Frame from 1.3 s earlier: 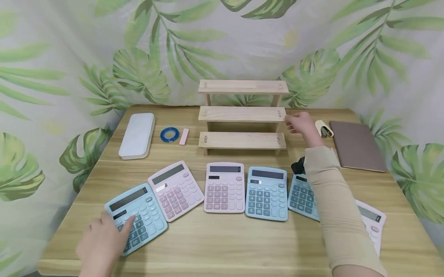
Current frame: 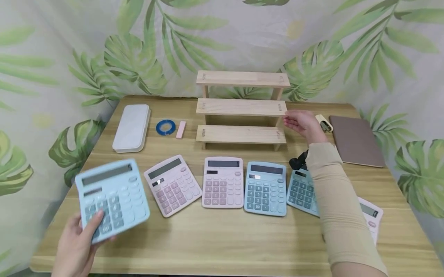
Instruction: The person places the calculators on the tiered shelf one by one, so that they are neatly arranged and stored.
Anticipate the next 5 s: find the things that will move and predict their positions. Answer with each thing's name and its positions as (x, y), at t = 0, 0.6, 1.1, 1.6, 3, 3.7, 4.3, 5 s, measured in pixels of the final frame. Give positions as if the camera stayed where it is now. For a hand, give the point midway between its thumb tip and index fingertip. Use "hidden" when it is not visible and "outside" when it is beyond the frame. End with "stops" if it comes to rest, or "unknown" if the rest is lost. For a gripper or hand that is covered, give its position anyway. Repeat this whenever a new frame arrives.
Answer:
light blue calculator: (112, 199) (227, 148) (227, 131) stops
pink calculator: (173, 185) (173, 185) (173, 185) (173, 185) (171, 183) (244, 146) (264, 134) (265, 131)
left hand: (99, 205) (209, 156) (212, 140) (207, 141) (145, 177) (216, 135) (237, 122) (248, 133)

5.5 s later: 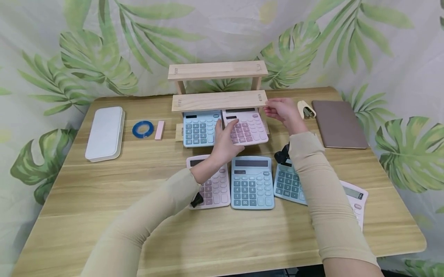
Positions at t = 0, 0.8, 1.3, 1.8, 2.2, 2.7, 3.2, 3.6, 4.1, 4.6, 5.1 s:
pink calculator: (210, 183) (210, 183) (210, 183) (210, 183) (207, 185) (199, 175) (202, 105) (204, 98) stops
left hand: (233, 134) (229, 139) (228, 136) (174, 163) (180, 170) (174, 158) (176, 98) (178, 94) (177, 93) (221, 167) (224, 160)

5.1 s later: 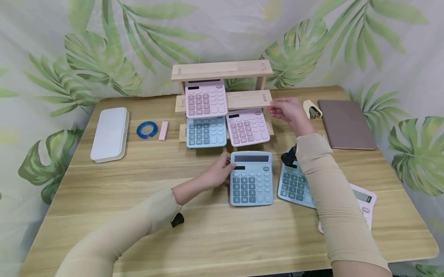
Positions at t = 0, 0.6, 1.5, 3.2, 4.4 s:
light blue calculator: (251, 178) (249, 102) (249, 98) (245, 95) (245, 95)
left hand: (227, 161) (219, 93) (222, 91) (170, 98) (172, 108)
right hand: (262, 103) (262, 103) (263, 102) (262, 103) (300, 154)

